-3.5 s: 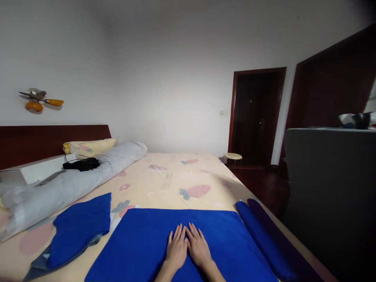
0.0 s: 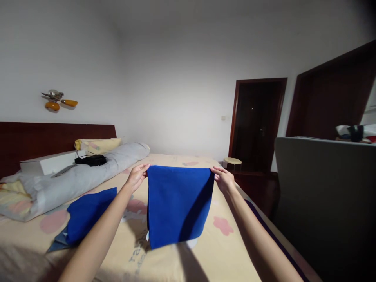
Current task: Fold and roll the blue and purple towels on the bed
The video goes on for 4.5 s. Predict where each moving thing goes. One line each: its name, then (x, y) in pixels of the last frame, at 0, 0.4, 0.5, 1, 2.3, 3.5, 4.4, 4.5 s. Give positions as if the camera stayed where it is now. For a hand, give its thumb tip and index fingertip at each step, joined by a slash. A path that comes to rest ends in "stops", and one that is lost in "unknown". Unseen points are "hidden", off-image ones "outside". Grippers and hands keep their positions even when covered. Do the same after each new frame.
blue towel: (178, 204) (179, 201) (179, 199) (181, 202) (184, 224) (184, 233) (184, 226) (184, 225)
left hand: (151, 165)/(151, 166) (150, 165)/(148, 167) (151, 168)/(149, 167) (151, 170)/(148, 171) (151, 245)/(153, 245) (152, 262)/(158, 245) (152, 241)/(155, 242) (153, 236)/(157, 237)
right hand: (209, 167)/(213, 168) (206, 167)/(208, 170) (206, 166)/(209, 171) (208, 164)/(211, 172) (215, 253)/(216, 258) (211, 266)/(212, 245) (216, 245)/(214, 251) (214, 240)/(211, 243)

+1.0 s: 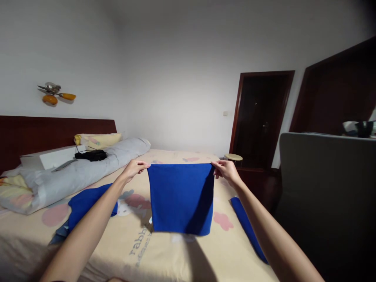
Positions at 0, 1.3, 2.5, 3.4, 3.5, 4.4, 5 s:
blue towel: (182, 198) (184, 219) (184, 228) (184, 221) (184, 220) (183, 221) (184, 226)
left hand: (151, 166)/(148, 166) (152, 239)/(153, 239) (152, 255)/(158, 239) (152, 236)/(155, 237) (153, 230)/(157, 231) (161, 248)/(167, 232) (149, 244)/(157, 242)
right hand: (210, 160)/(213, 169) (215, 248)/(215, 252) (210, 259)/(212, 240) (215, 241)/(214, 246) (214, 235)/(211, 238) (204, 251)/(200, 236) (217, 248)/(209, 246)

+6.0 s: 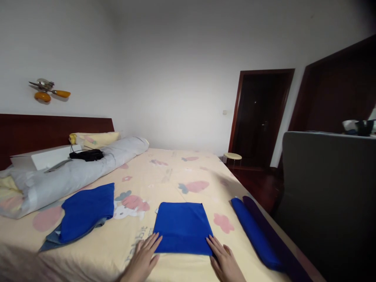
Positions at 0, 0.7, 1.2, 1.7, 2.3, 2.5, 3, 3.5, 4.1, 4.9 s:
left hand: (155, 254)/(163, 237) (150, 242)/(157, 233) (174, 251)/(183, 232) (156, 253)/(167, 233) (150, 237)/(156, 229) (149, 236)/(154, 227) (167, 249)/(174, 230) (151, 244)/(164, 230) (150, 229)/(156, 223) (161, 241)/(166, 222)
right hand: (211, 256)/(206, 239) (213, 242)/(209, 236) (189, 249)/(181, 233) (212, 253)/(202, 234) (210, 235)/(206, 227) (211, 233)/(209, 226) (196, 246)/(192, 229) (210, 245)/(202, 228) (207, 229)/(204, 220) (202, 238)/(197, 220)

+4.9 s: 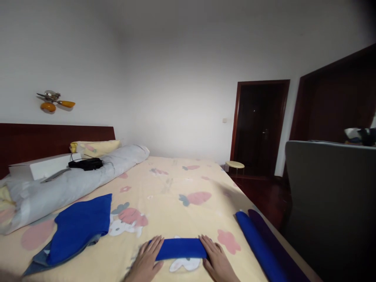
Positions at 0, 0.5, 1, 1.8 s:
blue towel: (182, 248) (181, 245) (185, 235) (215, 214)
right hand: (206, 259)/(199, 237) (211, 253)/(201, 238) (191, 207)/(185, 197) (219, 187)/(216, 182)

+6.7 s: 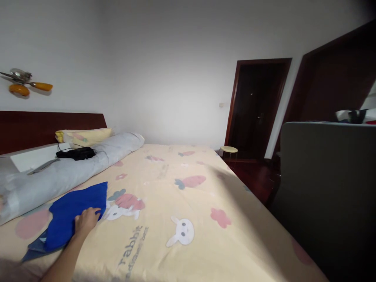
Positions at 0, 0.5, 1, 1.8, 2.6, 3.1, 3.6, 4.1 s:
blue towel: (75, 211) (76, 211) (103, 220) (181, 241) (186, 235) (188, 237) (185, 235) (184, 237)
blue towel: hidden hidden (60, 230) (99, 223) (81, 226) (67, 228) stops
left hand: (98, 213)/(101, 211) (90, 190)/(86, 197) (143, 196)/(143, 196) (171, 231)/(173, 235) unknown

